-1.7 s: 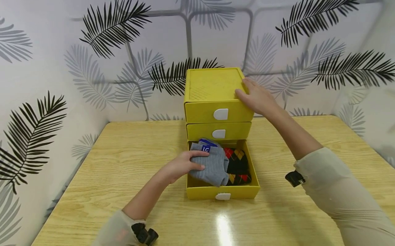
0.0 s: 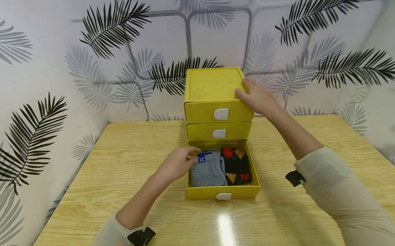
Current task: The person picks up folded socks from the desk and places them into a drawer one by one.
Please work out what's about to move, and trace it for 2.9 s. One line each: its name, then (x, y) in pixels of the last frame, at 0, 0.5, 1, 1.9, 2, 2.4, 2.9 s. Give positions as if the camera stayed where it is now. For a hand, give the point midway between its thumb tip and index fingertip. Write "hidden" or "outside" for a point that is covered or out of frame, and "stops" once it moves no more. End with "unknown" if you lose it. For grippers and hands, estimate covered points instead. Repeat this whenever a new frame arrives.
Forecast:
folded gray socks with blue label: (207, 169) (207, 169) (207, 169) (207, 161) (207, 158) (205, 152) hidden
yellow drawer with white tab: (223, 175) (223, 175) (223, 175) (222, 166) (221, 164) (220, 159) hidden
folded black argyle socks: (236, 166) (236, 166) (236, 166) (235, 158) (235, 156) (234, 152) hidden
left hand: (202, 155) (225, 182) (233, 197) (227, 176) (227, 174) (225, 166) unknown

